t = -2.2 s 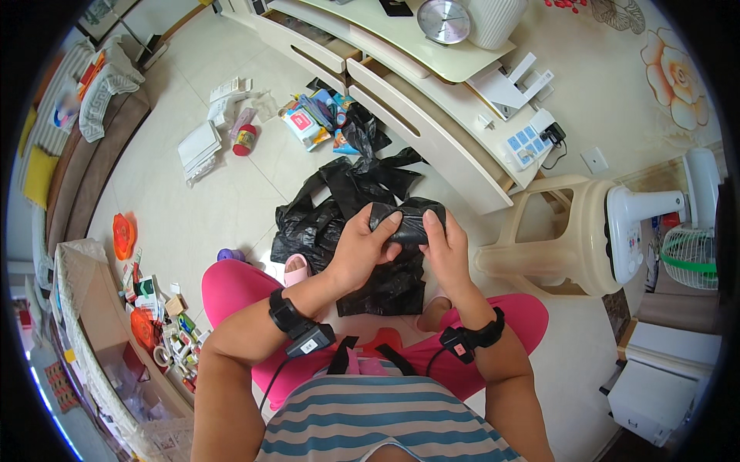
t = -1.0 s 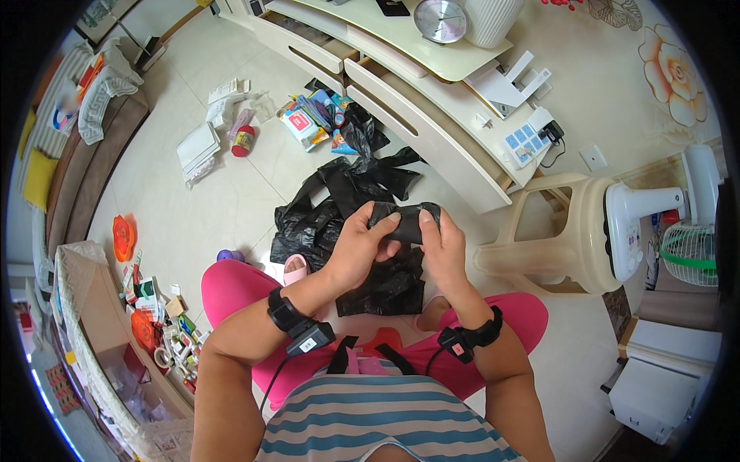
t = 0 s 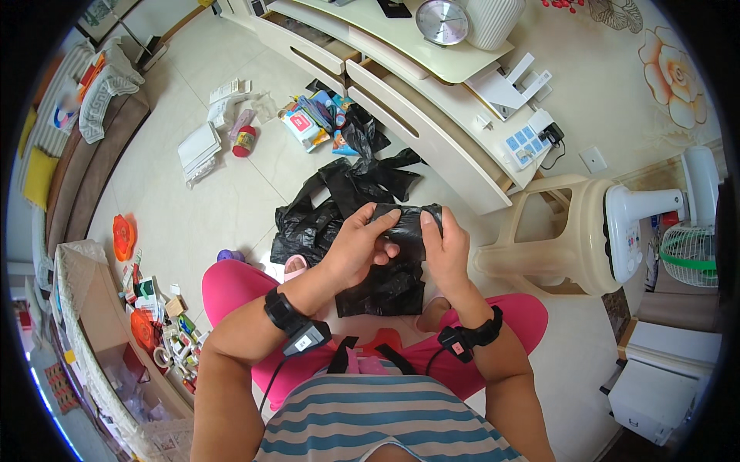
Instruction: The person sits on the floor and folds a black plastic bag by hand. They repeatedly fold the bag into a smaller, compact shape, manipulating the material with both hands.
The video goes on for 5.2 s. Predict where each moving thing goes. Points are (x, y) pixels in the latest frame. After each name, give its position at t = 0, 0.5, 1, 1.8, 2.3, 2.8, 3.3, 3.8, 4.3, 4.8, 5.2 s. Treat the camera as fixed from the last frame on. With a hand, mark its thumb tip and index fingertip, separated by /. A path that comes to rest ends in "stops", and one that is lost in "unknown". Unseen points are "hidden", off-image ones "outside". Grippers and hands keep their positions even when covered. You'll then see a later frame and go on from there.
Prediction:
left hand: (398, 215)/(395, 217) (398, 216)/(394, 220) (399, 217)/(396, 222) (399, 214)/(401, 225) (400, 214)/(402, 225) (405, 218)/(408, 228) (410, 229)/(410, 232) (408, 228)/(411, 228) stops

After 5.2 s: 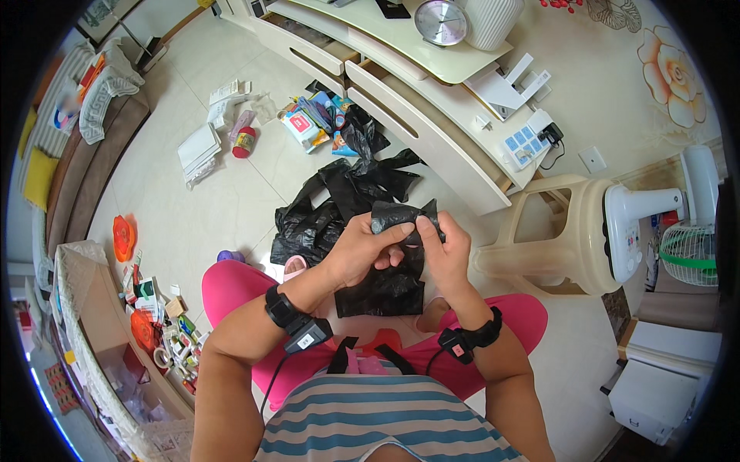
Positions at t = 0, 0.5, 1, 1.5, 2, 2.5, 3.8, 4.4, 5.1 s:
right hand: (421, 217)/(437, 236) (433, 210)/(433, 234) (443, 202)/(429, 220) (450, 200)/(440, 211) (435, 207)/(431, 221) (422, 216)/(414, 219) (423, 215)/(422, 220) (423, 213)/(416, 223) (423, 214)/(416, 227)

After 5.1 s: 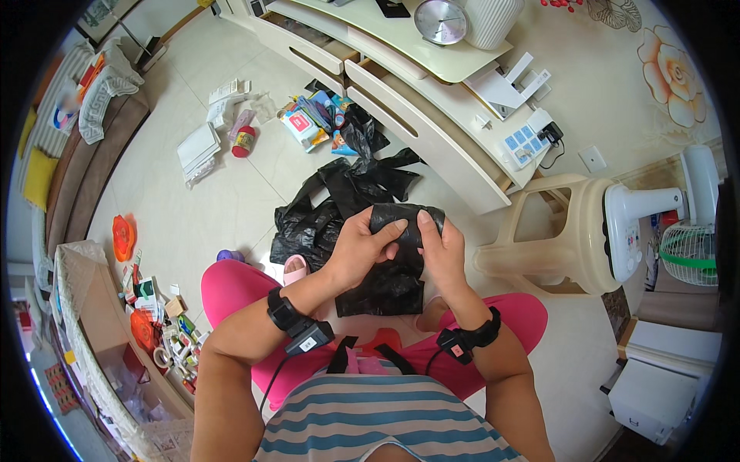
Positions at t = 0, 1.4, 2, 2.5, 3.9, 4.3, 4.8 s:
right hand: (422, 213)/(415, 226) (416, 219)/(417, 221) (424, 214)/(421, 222) (427, 213)/(415, 226) (433, 210)/(421, 219) (430, 213)/(432, 227) (430, 209)/(421, 218)

